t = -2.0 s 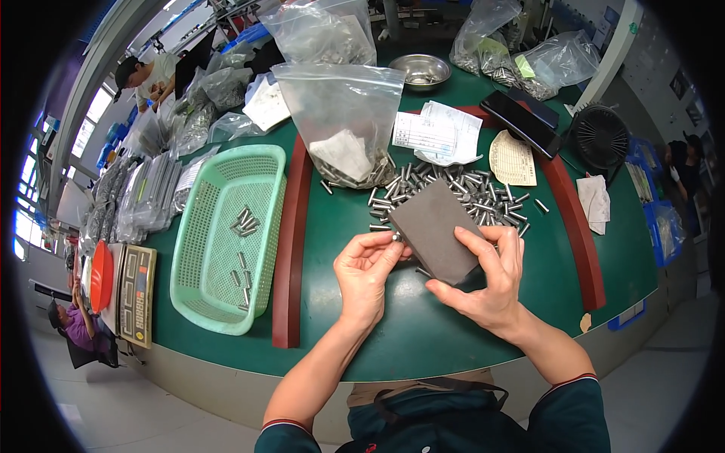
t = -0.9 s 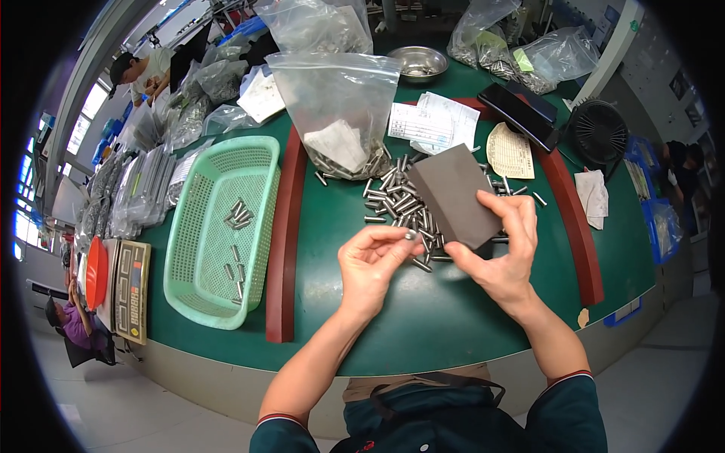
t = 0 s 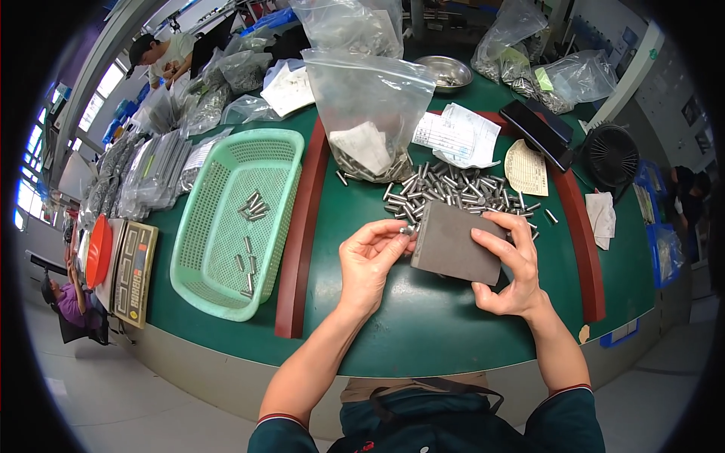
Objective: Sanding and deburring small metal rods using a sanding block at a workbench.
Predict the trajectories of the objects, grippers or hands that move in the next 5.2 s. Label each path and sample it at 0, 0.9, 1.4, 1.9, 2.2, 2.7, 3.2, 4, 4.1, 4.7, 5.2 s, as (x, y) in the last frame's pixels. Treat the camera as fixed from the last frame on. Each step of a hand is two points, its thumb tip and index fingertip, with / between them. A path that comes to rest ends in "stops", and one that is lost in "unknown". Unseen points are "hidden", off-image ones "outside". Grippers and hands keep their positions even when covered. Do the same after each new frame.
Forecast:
gray-brown sanding block: (458, 243) (456, 249) (459, 253) (459, 248) (457, 257) (461, 254) (464, 250) (455, 263) (460, 255) stops
small metal rod: (407, 230) (419, 230) (423, 232) (426, 233) (423, 234) (423, 234) (424, 233) (422, 236) (424, 237) (418, 237) (416, 235)
right hand: (475, 284)/(471, 234) (477, 291)/(467, 243) (480, 294)/(471, 242) (479, 296)/(471, 244) (476, 300)/(468, 250) (479, 297)/(475, 243) (478, 300)/(474, 247) (474, 304)/(468, 254) (474, 302)/(469, 252) (480, 297)/(478, 245) (473, 298)/(473, 247)

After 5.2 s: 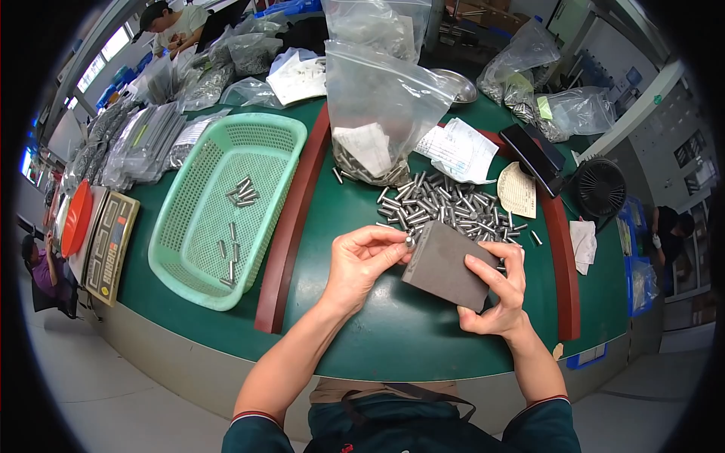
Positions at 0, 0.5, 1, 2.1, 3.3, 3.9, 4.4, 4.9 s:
gray-brown sanding block: (450, 266) (444, 272) (462, 253) (498, 223) (443, 227) (440, 229) (440, 226) (447, 226)
right hand: (457, 308)/(464, 259) (455, 310)/(458, 262) (489, 290)/(467, 241) (531, 237)/(479, 226) (426, 275)/(457, 216) (424, 275)/(456, 218) (422, 275)/(457, 216) (426, 275)/(463, 216)

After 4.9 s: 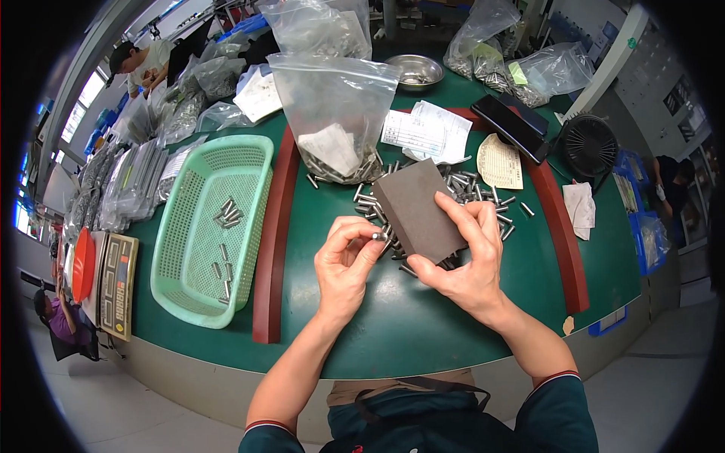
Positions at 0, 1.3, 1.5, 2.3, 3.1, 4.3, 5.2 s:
gray-brown sanding block: (420, 213) (405, 223) (405, 227) (404, 220) (421, 206) (410, 220) (414, 219)
small metal rod: (377, 236) (380, 247) (375, 243) (380, 257) (395, 256) (375, 237) (375, 234)
left hand: (378, 242)/(374, 232) (381, 250)/(375, 242) (378, 249)/(372, 241) (374, 253)/(368, 251) (387, 254)/(382, 251) (375, 244)/(368, 230) (372, 242)/(370, 230)
right hand: (408, 265)/(435, 199) (399, 277)/(425, 208) (400, 278)/(422, 209) (398, 276)/(420, 209) (412, 250)/(438, 193) (405, 273)/(427, 209) (407, 270)/(430, 206)

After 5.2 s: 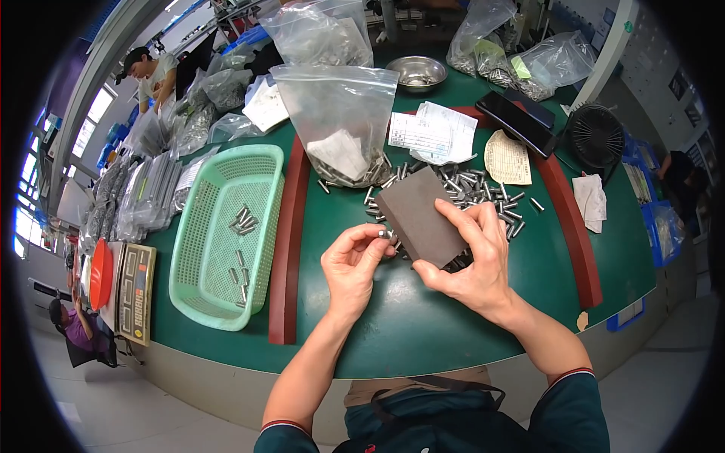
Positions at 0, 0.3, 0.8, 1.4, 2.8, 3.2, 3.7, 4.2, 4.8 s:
small metal rod: (385, 234) (382, 234) (382, 235) (396, 246) (383, 238) (382, 235) (383, 235) (380, 232) (389, 241)
right hand: (418, 269)/(437, 205) (416, 273)/(435, 207) (408, 276)/(431, 208) (410, 275)/(435, 209) (425, 259)/(449, 197) (418, 272)/(438, 207) (415, 279)/(433, 215) (417, 270)/(437, 207) (415, 275)/(433, 212)

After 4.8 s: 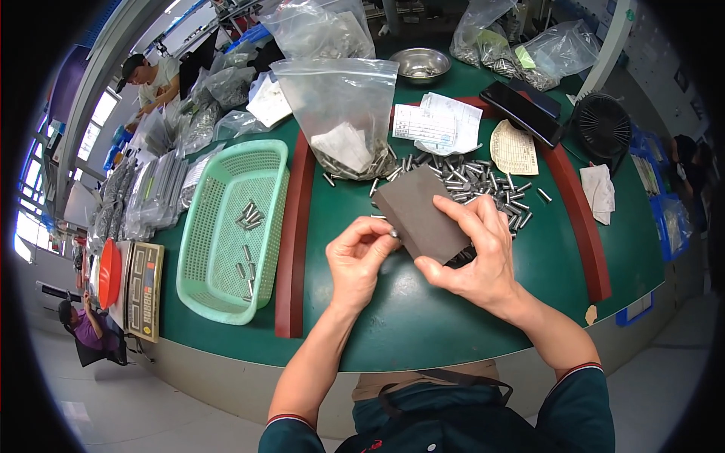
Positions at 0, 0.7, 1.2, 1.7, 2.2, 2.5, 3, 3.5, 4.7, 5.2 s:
gray-brown sanding block: (421, 216) (424, 217) (446, 194) (431, 208) (426, 212) (421, 210) (443, 197) (430, 213) (430, 212) (425, 217)
small metal rod: (393, 233) (400, 235) (382, 228) (384, 226) (398, 234) (391, 231) (381, 227) (394, 230) (373, 222) (374, 223)
left hand: (389, 237)/(386, 228) (398, 244)/(396, 235) (380, 234)/(377, 220) (384, 232)/(379, 218) (390, 238)/(386, 229) (403, 240)/(400, 223) (379, 218)/(388, 208) (389, 237)/(392, 233) (366, 226)/(360, 219) (371, 231)/(364, 221)
right hand: (419, 267)/(437, 203) (421, 261)/(439, 200) (440, 233)/(460, 181) (427, 254)/(445, 194) (426, 264)/(438, 201) (419, 258)/(437, 196) (439, 238)/(458, 184) (431, 257)/(442, 198) (431, 258)/(443, 198) (428, 265)/(439, 203)

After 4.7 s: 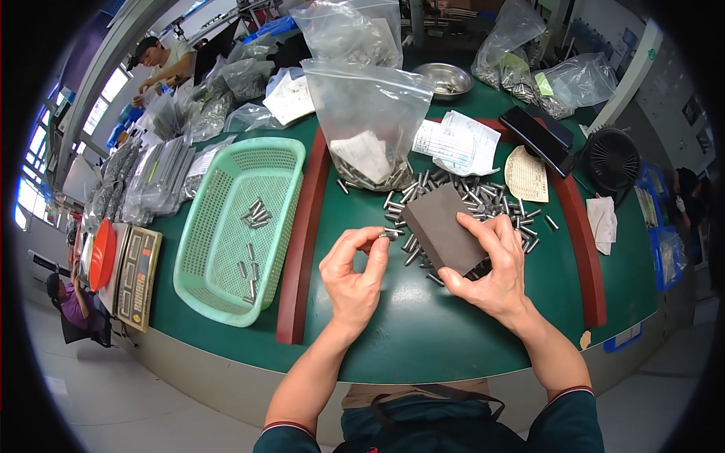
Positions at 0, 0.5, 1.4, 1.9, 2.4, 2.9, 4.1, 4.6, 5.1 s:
gray-brown sanding block: (445, 230) (441, 235) (446, 230) (441, 232) (445, 230) (420, 243) (451, 215) (411, 260) (419, 243)
small metal rod: (390, 234) (391, 236) (403, 248) (397, 238) (385, 235) hidden (404, 247) hidden hidden
left hand: (382, 238)/(377, 230) (386, 243)/(380, 233) (398, 253)/(401, 239) (393, 243)/(391, 229) (367, 232)/(381, 236) (380, 250)/(406, 237) (392, 241)/(397, 253) (394, 245)/(403, 234) (395, 240)/(405, 238)
right hand: (442, 275)/(459, 218) (438, 282)/(456, 222) (441, 270)/(459, 216) (439, 274)/(455, 220) (443, 273)/(461, 217) (433, 290)/(442, 228) (446, 266)/(467, 206) (424, 306)/(426, 248) (428, 300)/(436, 241)

